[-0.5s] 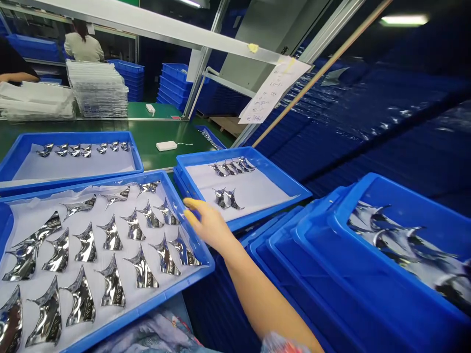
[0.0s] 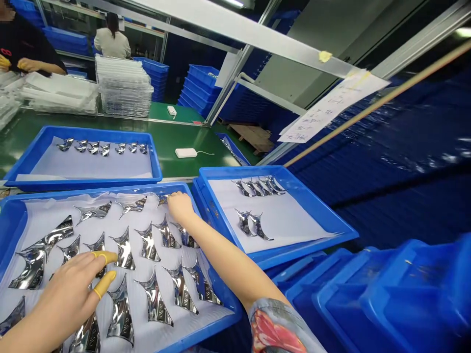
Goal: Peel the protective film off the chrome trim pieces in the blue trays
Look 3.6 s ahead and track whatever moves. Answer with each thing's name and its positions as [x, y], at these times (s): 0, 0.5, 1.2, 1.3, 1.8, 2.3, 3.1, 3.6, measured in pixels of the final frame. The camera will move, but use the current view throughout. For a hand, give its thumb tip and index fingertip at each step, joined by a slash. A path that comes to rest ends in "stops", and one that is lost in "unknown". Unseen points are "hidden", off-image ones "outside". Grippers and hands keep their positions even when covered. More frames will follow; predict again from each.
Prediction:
curved chrome trim piece: [165, 200] [132, 240] [136, 259] [135, 259] [137, 279] [137, 266] [142, 258] [142, 260]
left hand: [109, 271]/[114, 260] [123, 273]/[119, 240] [136, 293]/[134, 293] [140, 283]/[130, 297] [124, 277]/[135, 273] [134, 284]/[124, 297] [134, 308]/[135, 282] [124, 309]/[130, 290]
right hand: [164, 206]/[167, 201] [141, 248]/[140, 253] [145, 292]/[144, 282] [145, 294]/[144, 285] [141, 288]/[139, 288] [143, 281]/[144, 278] [151, 247]/[152, 256] [146, 244]/[148, 250]

